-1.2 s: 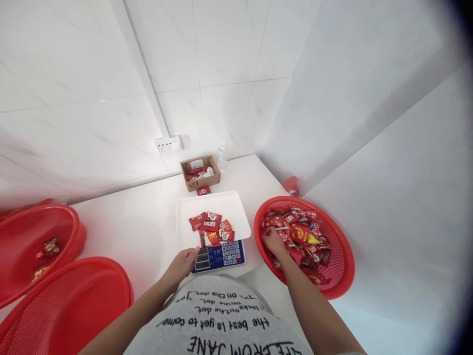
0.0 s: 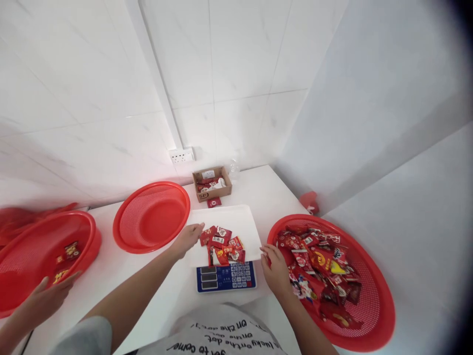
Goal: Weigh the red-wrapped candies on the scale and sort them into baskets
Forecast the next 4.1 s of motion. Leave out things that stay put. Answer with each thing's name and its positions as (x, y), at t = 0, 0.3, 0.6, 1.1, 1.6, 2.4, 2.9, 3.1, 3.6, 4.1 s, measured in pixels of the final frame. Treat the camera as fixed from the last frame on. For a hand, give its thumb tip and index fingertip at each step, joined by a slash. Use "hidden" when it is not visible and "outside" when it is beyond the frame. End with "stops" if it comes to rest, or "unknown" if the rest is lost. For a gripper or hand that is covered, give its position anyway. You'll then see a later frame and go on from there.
bunch of red and yellow candies: (211, 243) (211, 243) (211, 243) (211, 243) (211, 243) (208, 239) (214, 242) (206, 235) (156, 227) (156, 227)
left hand: (206, 222)/(198, 235) (210, 184)/(205, 194) (212, 181)/(209, 189) (208, 187)/(208, 182) (202, 228)/(197, 212) (225, 260)/(217, 229) (216, 249)/(218, 233) (206, 238)/(208, 228) (213, 237)/(207, 217) (249, 256)/(249, 234)
right hand: (264, 254)/(259, 249) (263, 256)/(259, 251) (264, 257)/(259, 252) (264, 254)/(259, 249) (291, 252)/(294, 241) (264, 267)/(265, 252) (263, 270)/(260, 255) stops

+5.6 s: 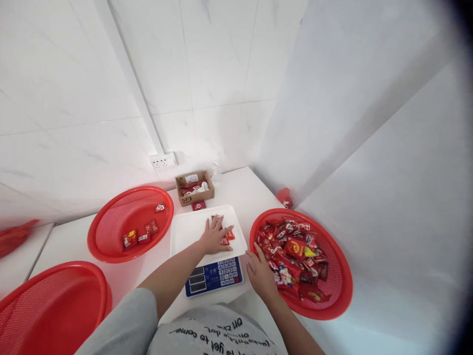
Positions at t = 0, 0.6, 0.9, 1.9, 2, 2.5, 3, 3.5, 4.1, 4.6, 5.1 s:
red plastic basket: (52, 311) (52, 311) (52, 311) (52, 311) (52, 311) (34, 349) (105, 274) (126, 237) (126, 231) stops
red plastic basket: (131, 224) (131, 224) (131, 224) (70, 242) (69, 244) (52, 262) stops
bunch of red-wrapped candies: (225, 235) (213, 239) (164, 220) hidden hidden hidden hidden hidden hidden hidden hidden
left hand: (232, 251)/(231, 227) (216, 241)/(216, 239) (172, 219)/(170, 215) (111, 237)/(101, 239) unknown
right hand: (250, 263)/(245, 252) (250, 263)/(245, 252) (249, 264)/(246, 253) (249, 263)/(245, 252) (249, 263)/(245, 252) (249, 263)/(245, 253) (249, 264)/(245, 253) (252, 259)/(252, 246) (282, 255)/(290, 244) unknown

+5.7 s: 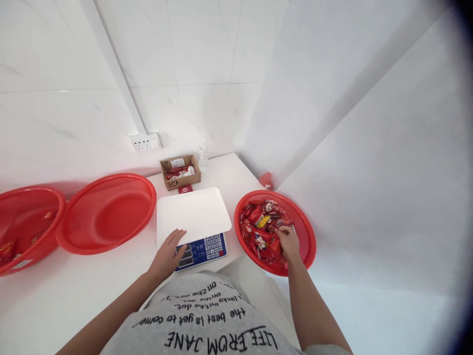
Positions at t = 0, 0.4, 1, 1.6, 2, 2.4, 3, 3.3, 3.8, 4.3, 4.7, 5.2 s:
red and orange candy packet: hidden (254, 202) (194, 221) (195, 218) (181, 220) (178, 220) (179, 220) (178, 220) (178, 220) (178, 220) (176, 221) (174, 222)
small red and white candy: hidden hidden (212, 202) (220, 211) (195, 210) stops
small dark red candy: hidden hidden (207, 213) (210, 226) (195, 232) stops
red patterned candy packet: hidden hidden hidden hidden hidden hidden hidden hidden (256, 216) (232, 210) (208, 218) (208, 218)
red candy packet with white lettering: hidden hidden hidden hidden hidden hidden hidden hidden hidden (237, 230) (220, 231) (191, 226)
left hand: (184, 244)/(186, 233) (187, 245)/(190, 233) (185, 250)/(188, 232) (208, 244)/(212, 225) (190, 239)/(199, 232) (188, 238)/(194, 234) stops
right hand: (276, 229)/(278, 230) (247, 201)/(250, 201) (209, 208)/(208, 205) (219, 215)/(217, 209) (216, 220)/(214, 206) (256, 234)/(256, 226) (248, 228)/(252, 229) (247, 230)/(251, 227) (259, 223)/(258, 224) (235, 214)/(234, 217) (216, 217)/(215, 214) (225, 222)/(224, 214)

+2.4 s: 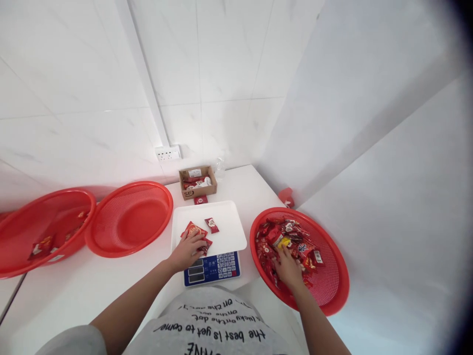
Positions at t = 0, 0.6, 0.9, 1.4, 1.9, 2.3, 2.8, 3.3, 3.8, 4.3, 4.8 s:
red and orange candy packet: (193, 232) (193, 231) (193, 232) (193, 231) (193, 231) (191, 233) (189, 234) (196, 223) (198, 223) (197, 220) (196, 220)
small dark red candy: (205, 246) (206, 245) (205, 245) (205, 245) (205, 245) (205, 246) (204, 244) hidden hidden hidden (189, 236)
red patterned candy packet: hidden hidden hidden (274, 234) (248, 225) (221, 232) stops
red candy packet with white lettering: hidden hidden hidden hidden (254, 250) (235, 248) (205, 238) stops
right hand: (275, 256)/(275, 246) (265, 249)/(269, 249) (264, 250)/(269, 247) (279, 244)/(277, 245) (252, 232)/(251, 235) (231, 232)/(230, 229) (241, 240)/(240, 230) (248, 253)/(249, 239) (250, 253)/(250, 239) (254, 262)/(257, 247) (261, 269)/(260, 257)

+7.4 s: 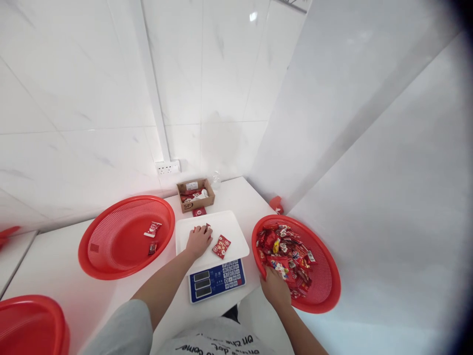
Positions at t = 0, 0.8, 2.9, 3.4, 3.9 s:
red and orange candy packet: (201, 231) (152, 236) stops
small red and white candy: (208, 228) (167, 231) hidden hidden hidden
left hand: (211, 238)/(212, 233) (192, 241)/(192, 231) (189, 262)/(189, 254) (199, 258)/(200, 253) (202, 265)/(204, 260)
right hand: (264, 275)/(264, 269) (264, 275)/(264, 267) (259, 254)/(265, 241) unknown

